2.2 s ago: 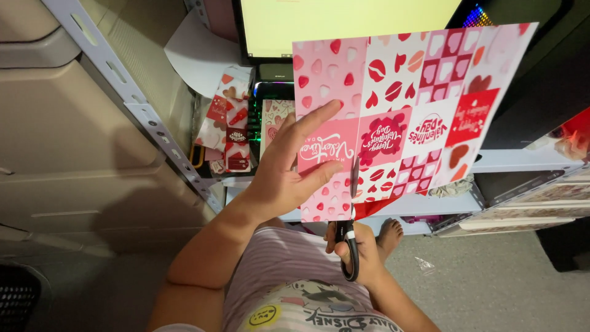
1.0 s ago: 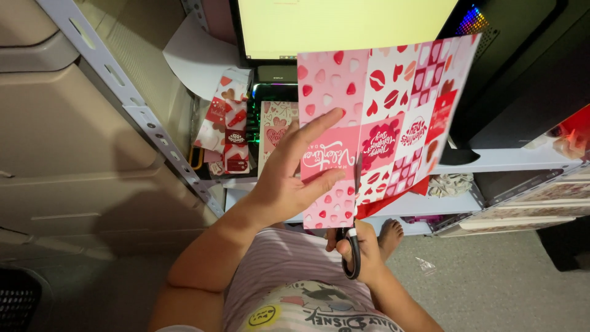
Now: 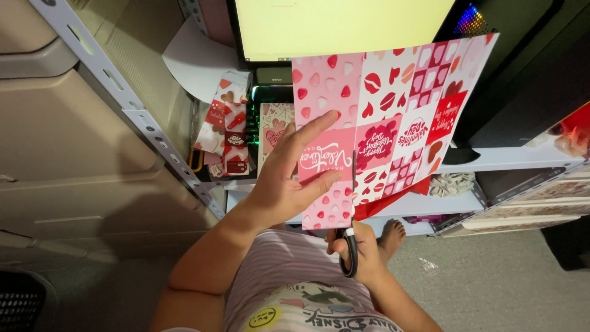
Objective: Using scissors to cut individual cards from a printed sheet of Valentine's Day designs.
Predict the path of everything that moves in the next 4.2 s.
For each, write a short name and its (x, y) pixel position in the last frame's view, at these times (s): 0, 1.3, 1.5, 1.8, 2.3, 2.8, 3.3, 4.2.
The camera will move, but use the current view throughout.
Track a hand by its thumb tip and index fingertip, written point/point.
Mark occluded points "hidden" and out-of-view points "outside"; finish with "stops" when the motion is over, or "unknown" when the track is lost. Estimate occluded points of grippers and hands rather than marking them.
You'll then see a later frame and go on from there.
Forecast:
Valentine's sheet with lips, checkered and red heart designs: (415, 131) (420, 148) (421, 149) (422, 159) (412, 154) (418, 164) stops
pink Valentine's card with candy hearts: (326, 150) (330, 161) (329, 161) (332, 171) (331, 170) (335, 178) (335, 178) (336, 184)
left hand: (339, 173)/(328, 119) (347, 170)/(348, 124) (347, 172)/(347, 125) (348, 176)/(350, 131) (346, 176)/(347, 131) (349, 184)/(351, 140) (350, 184)/(352, 140) (353, 190)/(352, 148)
right hand: (340, 245)/(330, 247) (331, 238)/(328, 242) (331, 239)/(329, 242) (335, 241)/(327, 236) (331, 236)/(330, 242) (339, 245)/(329, 237) (338, 241)/(330, 236) (330, 239)/(331, 235)

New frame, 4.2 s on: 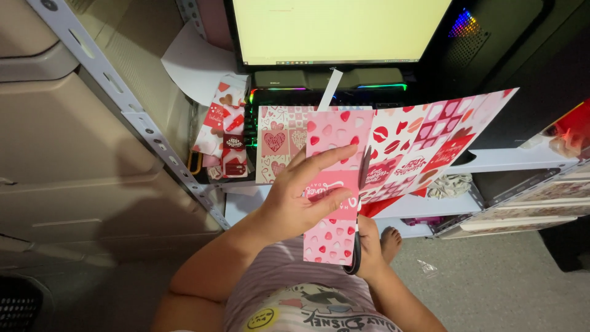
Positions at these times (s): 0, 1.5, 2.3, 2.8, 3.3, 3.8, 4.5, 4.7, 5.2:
Valentine's sheet with lips, checkered and red heart designs: (411, 166) (395, 179) (396, 180) (397, 181) (385, 165) (389, 183) (385, 163) (389, 168) (386, 169)
pink Valentine's card with candy hearts: (334, 184) (320, 223) (321, 223) (320, 222) (321, 229) (321, 228) (323, 229) (323, 228) (319, 211)
left hand: (351, 191)/(349, 149) (325, 182)/(356, 174) (325, 178)/(357, 174) (328, 179)/(358, 171) (330, 174)/(357, 172) (330, 176)/(357, 172) (332, 177)/(359, 175) (332, 177)/(358, 175) (324, 162)/(355, 155)
right hand: (329, 240)/(330, 236) (326, 257)/(324, 246) (329, 254)/(325, 245) (328, 254)/(324, 244) (327, 255)/(326, 247) (326, 256)/(327, 248) (326, 251)/(326, 246) (328, 249)/(329, 247) (328, 247)/(328, 236)

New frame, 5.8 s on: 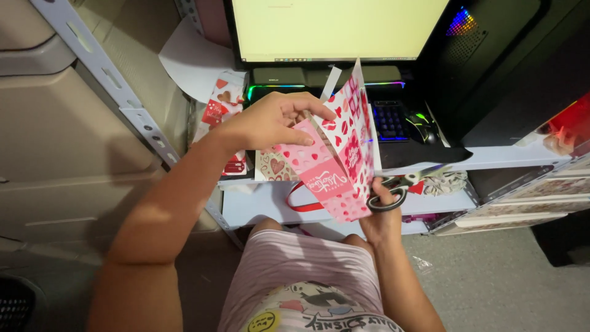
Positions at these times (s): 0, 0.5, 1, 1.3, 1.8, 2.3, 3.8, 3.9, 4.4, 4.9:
black-handled scissors: (407, 181) (464, 169) (487, 198) (475, 198) (452, 193) (488, 165) (337, 224) stops
Valentine's sheet with lips, checkered and red heart designs: (358, 138) (385, 117) (421, 155) (415, 158) (395, 155) (391, 155) (240, 128) (237, 130) (243, 131) (243, 132)
pink Valentine's card with candy hearts: (324, 178) (320, 166) (294, 136) (271, 123) (268, 133) (270, 134) hidden hidden hidden hidden
left hand: (309, 142)/(331, 118) (301, 145)/(310, 108) (266, 133)/(262, 125) (258, 142)/(251, 145) (264, 155)/(256, 150) (323, 160)/(337, 163) (277, 178)/(275, 174) (278, 177)/(280, 177) (282, 178)/(285, 175) (282, 179)/(285, 173)
right hand: (373, 180)/(373, 181) (413, 160)/(426, 162) (434, 183)/(449, 190) (427, 187)/(442, 194) (407, 186)/(421, 191) (436, 173)/(448, 169) (337, 255)/(318, 248) (336, 258)/(317, 250) (333, 253)/(318, 248) (333, 252)/(319, 247)

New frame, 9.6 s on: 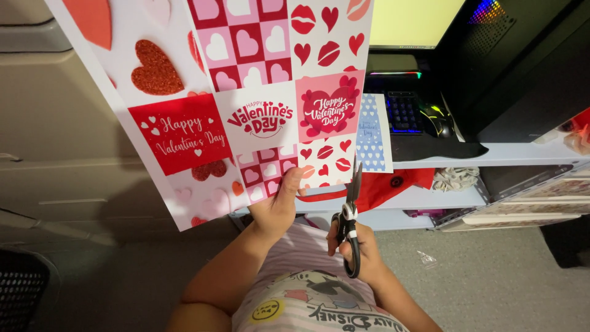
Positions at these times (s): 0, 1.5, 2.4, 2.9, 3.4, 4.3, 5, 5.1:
black-handled scissors: (349, 217) (349, 219) (351, 217) (348, 219) (350, 217) (349, 207) stops
Valentine's sheet with lips, checkered and red heart designs: (260, 118) (261, 119) (266, 123) (263, 122) (266, 129) (263, 119) stops
right hand: (345, 247)/(330, 242) (346, 249)/(331, 245) (344, 247)/(336, 250) (344, 249)/(330, 246) (343, 247)/(334, 250) (343, 238)/(333, 242) stops

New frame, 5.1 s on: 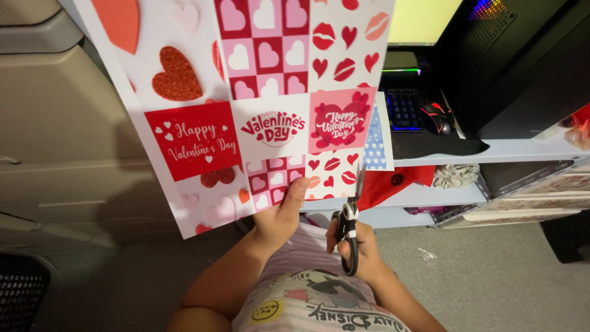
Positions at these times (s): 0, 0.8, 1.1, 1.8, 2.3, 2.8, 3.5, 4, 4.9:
black-handled scissors: (350, 217) (349, 215) (354, 213) (354, 208) (356, 211) (355, 203) (357, 207) (366, 212) (367, 215)
Valentine's sheet with lips, checkered and red heart designs: (273, 128) (273, 131) (279, 140) (277, 135) (278, 141) (269, 126) (271, 124) (289, 139) (291, 143)
left hand: (309, 182)/(311, 177) (309, 187)/(307, 174) (311, 195)/(319, 185) (308, 191)/(304, 176) (313, 195)/(315, 180) (307, 186)/(312, 186) (309, 185)/(304, 185) (323, 194)/(323, 177) (325, 198)/(328, 183)
right hand: (344, 247)/(329, 244) (342, 243)/(328, 245) (344, 240)/(332, 247) (343, 236)/(329, 239) (345, 232)/(338, 238) (345, 223)/(326, 217) (350, 237)/(329, 229) (356, 237)/(341, 240) (358, 239)/(344, 242)

